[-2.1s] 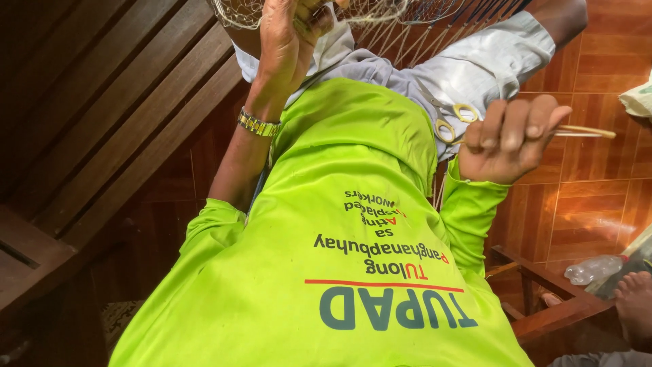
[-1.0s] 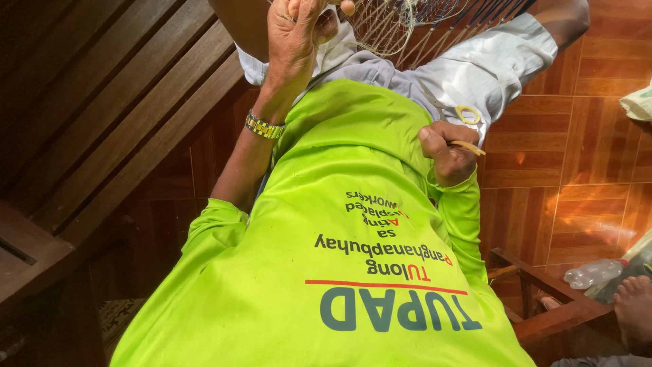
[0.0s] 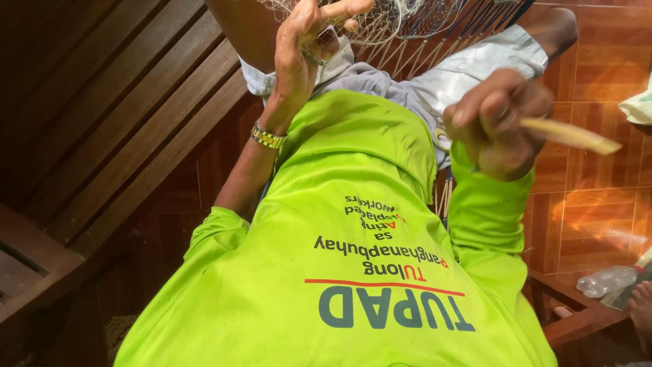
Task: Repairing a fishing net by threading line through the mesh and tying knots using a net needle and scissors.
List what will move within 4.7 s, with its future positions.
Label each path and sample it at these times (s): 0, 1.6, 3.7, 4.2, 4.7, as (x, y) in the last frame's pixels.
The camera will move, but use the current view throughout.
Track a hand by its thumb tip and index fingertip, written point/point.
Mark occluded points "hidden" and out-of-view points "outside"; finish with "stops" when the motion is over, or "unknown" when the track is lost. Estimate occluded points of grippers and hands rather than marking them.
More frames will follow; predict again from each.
bamboo net needle: (555, 131) (447, 75) (531, 49) (574, 35) (492, 20)
white mesh fishing net: (357, 15) (310, 2) (346, 28) (350, 24) (349, 23)
left hand: (309, 6)/(307, 30) (306, 9)/(336, 37) (313, 21)/(302, 42) (310, 22)/(296, 36) (316, 22)/(309, 29)
right hand: (495, 103)/(465, 117) (384, 54)/(371, 41) (562, 39)/(581, 14) (562, 9)/(551, 1) (494, 42)/(502, 24)

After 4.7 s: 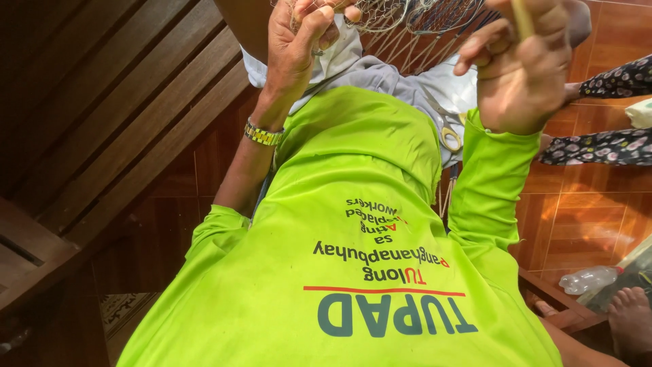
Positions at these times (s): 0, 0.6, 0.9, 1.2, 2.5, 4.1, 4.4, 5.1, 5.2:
bamboo net needle: (523, 18) (437, 8) (401, 52) (361, 95) hidden hidden (353, 6) (335, 44) (349, 36)
white mesh fishing net: (367, 12) outside (336, 2) (340, 11) outside (324, 2) outside (304, 1) (303, 1)
left hand: (330, 9)/(322, 16) (336, 7)/(310, 16) (328, 6)/(310, 19) (327, 5)/(303, 26) outside/(298, 17) (338, 6)/(315, 23) (341, 11)/(318, 27) (348, 39)/(340, 39) (345, 33)/(332, 39)
right hand: (522, 42)/(532, 23) (478, 13)/(461, 1) (426, 45)/(410, 40) (377, 85)/(364, 82) outside unknown

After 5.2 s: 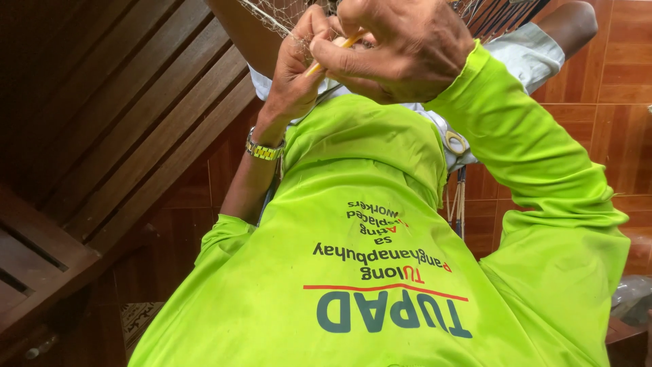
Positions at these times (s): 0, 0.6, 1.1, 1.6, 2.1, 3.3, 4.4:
bamboo net needle: (341, 48) (349, 49) (335, 63) (356, 166) (395, 102) (324, 150) (386, 54)
white mesh fishing net: (298, 18) (342, 17) (337, 27) (340, 28) (343, 26) (345, 27) (357, 28)
left hand: (339, 46)/(327, 52) (342, 40)/(322, 50) (335, 33)/(315, 46) (332, 35)/(318, 46) (316, 25)/(330, 37) (331, 30)/(327, 48) (309, 21)/(333, 18)
right hand: (328, 48)/(329, 49) (311, 92)/(315, 106) (314, 116)/(317, 121) (374, 195)/(371, 190) (380, 96)/(376, 85) (332, 144)/(311, 135) (400, 63)/(391, 48)

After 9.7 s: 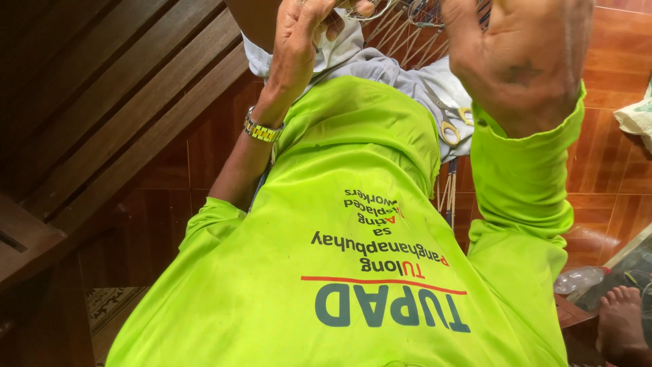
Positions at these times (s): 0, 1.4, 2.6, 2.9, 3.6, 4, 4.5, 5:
bamboo net needle: hidden (606, 26) (465, 131) (441, 131) (380, 126) (375, 120) (375, 129) (394, 102)
left hand: outside/(332, 23) outside/(348, 19) (345, 1)/(345, 21) outside/(319, 28) (349, 4)/(338, 26) (350, 8)/(322, 23) (346, 14)/(327, 10) outside
right hand: outside/(495, 39) outside (409, 125)/(399, 120) (393, 128)/(385, 123) (360, 123)/(358, 126) (359, 118)/(354, 122) (345, 124)/(341, 124) (378, 98)/(373, 75)

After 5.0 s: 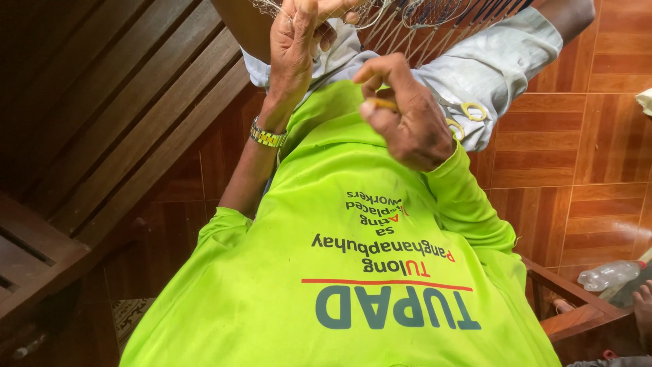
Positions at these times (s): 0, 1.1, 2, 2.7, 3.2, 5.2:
bamboo net needle: (385, 104) (443, 52) (351, 28) (360, 32) (352, 28) (451, 9)
white mesh fishing net: (357, 12) (349, 15) (327, 12) (324, 13) (346, 2) (340, 17)
left hand: (310, 2)/(324, 7) (301, 5)/(321, 14) (312, 6)/(328, 10) outside/(354, 14) (320, 21)/(330, 29) (316, 25)/(314, 27)
right hand: (369, 101)/(362, 79) (455, 51)/(439, 46) (361, 38)/(354, 33) (365, 31)/(353, 23) (362, 36)/(353, 10) (406, 15)/(400, 18)

